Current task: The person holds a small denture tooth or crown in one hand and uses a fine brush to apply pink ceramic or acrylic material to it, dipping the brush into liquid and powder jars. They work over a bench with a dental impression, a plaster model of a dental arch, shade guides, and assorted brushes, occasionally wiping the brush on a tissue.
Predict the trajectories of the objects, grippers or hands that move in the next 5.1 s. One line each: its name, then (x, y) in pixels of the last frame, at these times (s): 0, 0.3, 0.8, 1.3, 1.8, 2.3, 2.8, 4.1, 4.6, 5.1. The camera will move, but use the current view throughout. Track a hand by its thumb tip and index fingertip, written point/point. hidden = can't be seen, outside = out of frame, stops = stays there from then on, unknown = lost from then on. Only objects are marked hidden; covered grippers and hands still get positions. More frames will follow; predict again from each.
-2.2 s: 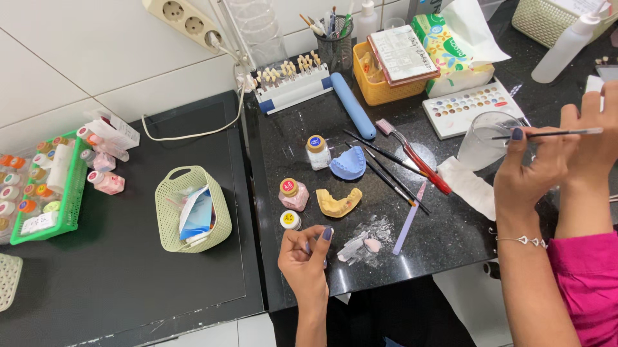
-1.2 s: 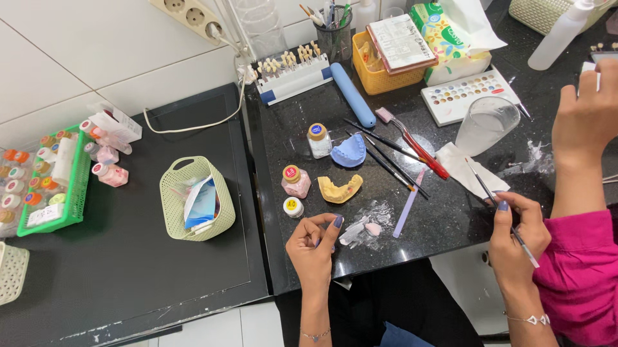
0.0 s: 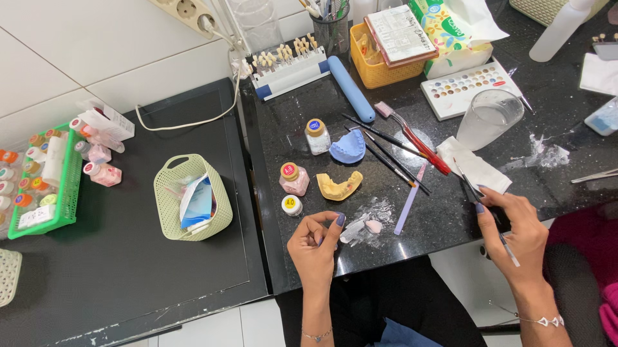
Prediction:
fine black brush with silver ferrule and clear end: (486, 212) (484, 211) (484, 215) (493, 224) (505, 209) (561, 144) (528, 138) (512, 191) (486, 218) (407, 151)
small ivory tooth crown: hidden hidden hidden hidden hidden hidden hidden hidden (339, 220) (364, 182)
left hand: (339, 220)/(322, 242) (338, 220)/(323, 242) (339, 221)/(323, 242) (340, 222)/(324, 242) (335, 219)/(320, 239) (331, 216)/(315, 235) (329, 214)/(315, 233) (337, 218)/(321, 239) (334, 223)/(314, 239) (353, 181)/(320, 177)
right hand: (483, 207)/(482, 195) (476, 213)/(474, 197) (479, 218)/(474, 205) (483, 218)/(482, 214) (488, 210)/(493, 190) (531, 133)/(532, 131) (509, 133)/(510, 133) (488, 177)/(490, 168) (467, 194)/(466, 177) (372, 134)/(368, 126)

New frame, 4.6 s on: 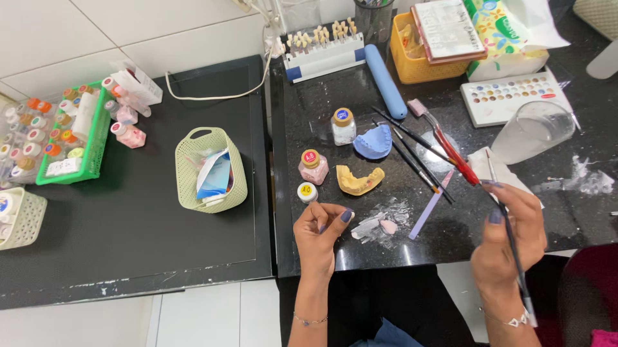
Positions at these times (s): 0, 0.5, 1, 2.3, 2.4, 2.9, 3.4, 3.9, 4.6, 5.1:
fine black brush with silver ferrule and clear end: (510, 236) (436, 155) (432, 152) (441, 130) (438, 133) (434, 133) (429, 135) (424, 135) (418, 139) (415, 140)
small ivory tooth crown: (352, 214) (386, 180) (374, 167) (379, 170) (379, 167) (368, 142) stops
left hand: (347, 216)/(324, 229) (374, 178)/(340, 169) (366, 165)/(336, 160) (371, 168)/(349, 160) (373, 164)/(347, 158) (360, 142)/(336, 149) stops
right hand: (493, 209)/(495, 191) (401, 132)/(398, 123) (407, 136)/(401, 127) (433, 117)/(431, 106) (431, 117)/(429, 107) (424, 121)/(423, 109) (417, 122)/(416, 111) (414, 123)/(413, 113) (409, 127)/(406, 117) (407, 129)/(403, 118)

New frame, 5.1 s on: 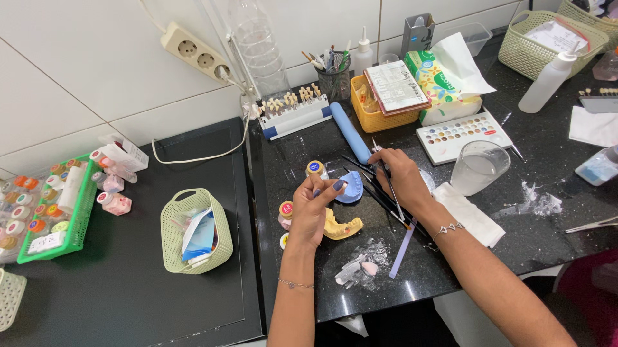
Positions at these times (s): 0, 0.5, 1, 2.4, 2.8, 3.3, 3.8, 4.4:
fine black brush with silver ferrule and clear end: (388, 179) (388, 181) (399, 173) (403, 172) (419, 185) (446, 209) (456, 308) (435, 304)
small ivory tooth crown: (345, 185) (343, 185) (345, 185) (349, 188) (361, 201) (364, 198) (367, 194) (385, 203)
red toothbrush with pink bristles: (402, 174) (402, 174) (402, 174) (402, 174) (407, 176) (423, 167) (410, 263) (395, 255)
left hand: (338, 187)/(319, 193) (337, 187)/(315, 195) (339, 187)/(318, 194) (342, 188)/(321, 197) (354, 202)/(328, 201) (357, 196)/(334, 195) (360, 194)/(337, 193) (372, 201)/(352, 198)
right hand: (379, 170)/(373, 161) (379, 171)/(373, 162) (394, 165)/(389, 156) (398, 166)/(393, 153) (407, 182)/(414, 166) (438, 190)/(442, 178) (435, 294)/(439, 283) (415, 284)/(415, 271)

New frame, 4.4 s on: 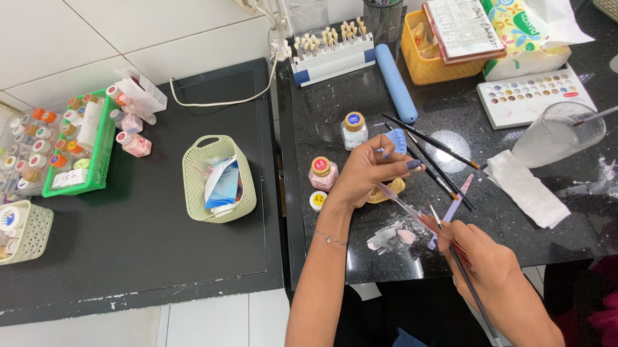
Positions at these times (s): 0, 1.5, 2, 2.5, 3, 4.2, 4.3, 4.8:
fine black brush with silver ferrule and clear end: (465, 277) (487, 224) (607, 186) (612, 127) (609, 179) (572, 196) (578, 200) (531, 285)
small ivory tooth crown: (422, 168) (402, 149) (399, 145) (395, 143) (395, 146) (409, 154) (411, 157) (420, 250)
red toothbrush with pink bristles: (430, 224) (469, 172) (473, 158) stops
left hand: (408, 164)/(386, 159) (393, 148)/(372, 148) (390, 145)/(370, 149) (385, 143)/(367, 147) (387, 145)/(368, 149) (398, 152)/(372, 157) (400, 155)/(374, 158) (412, 243)/(375, 227)
right hand: (445, 254)/(448, 241) (477, 197)/(485, 193) (601, 146)/outside (590, 138)/(608, 130) (609, 179)/(607, 176) (549, 191)/(541, 183) (556, 192)/(550, 180) (513, 271)/(513, 259)

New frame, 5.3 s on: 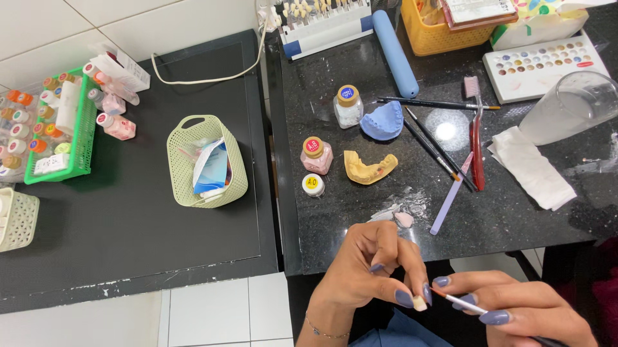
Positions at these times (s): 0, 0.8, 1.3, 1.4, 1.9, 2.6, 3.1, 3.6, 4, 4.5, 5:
fine black brush with silver ferrule and clear end: (517, 326) outside outside outside outside outside outside outside outside outside outside
small ivory tooth crown: (419, 303) (430, 330) (430, 332) (430, 333) (427, 334) (426, 330) (427, 330) (428, 336) (426, 332) (426, 338) (423, 341)
left hand: (408, 295)/(373, 264) (412, 321)/(384, 297) (413, 324)/(384, 300) (414, 324)/(384, 300) (410, 326)/(380, 302) (410, 322)/(380, 299) (412, 326)/(378, 302) (414, 332)/(379, 307) (413, 326)/(379, 305) (411, 329)/(377, 308) (407, 333)/(376, 312)
right hand: (502, 323)/(505, 306) outside outside outside outside outside (492, 341)/(474, 336) (460, 321)/(455, 345) (462, 321)/(452, 342) (465, 336)/(475, 330) outside/(489, 346)

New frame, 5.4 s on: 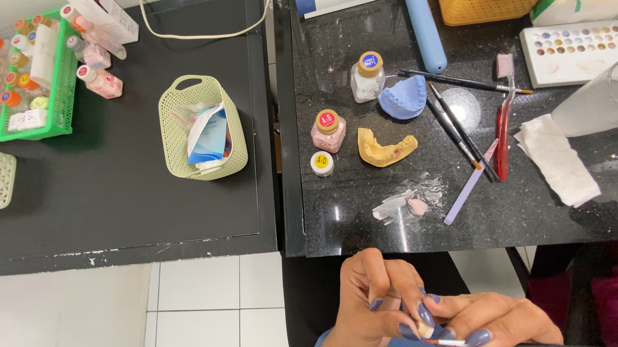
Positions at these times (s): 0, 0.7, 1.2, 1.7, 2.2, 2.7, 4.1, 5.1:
fine black brush with silver ferrule and clear end: (502, 344) (514, 339) (523, 337) (524, 346) outside outside (519, 304) hidden
small ivory tooth crown: (425, 330) (421, 334) (426, 338) (427, 341) (432, 345) (433, 345) (406, 259) (405, 239)
left hand: (409, 322)/(375, 297) (405, 329)/(369, 299) (413, 332)/(372, 302) (413, 336)/(372, 305) (419, 341)/(376, 309) (418, 342)/(378, 311) (391, 252)/(404, 258) (393, 240)/(400, 240)
right hand: (504, 338)/(485, 334) (490, 334)/(481, 327) (492, 328)/(490, 321) (494, 338)/(489, 330) (504, 343)/(496, 335) (498, 342)/(491, 329) (472, 289)/(459, 283) (607, 87)/(611, 83)

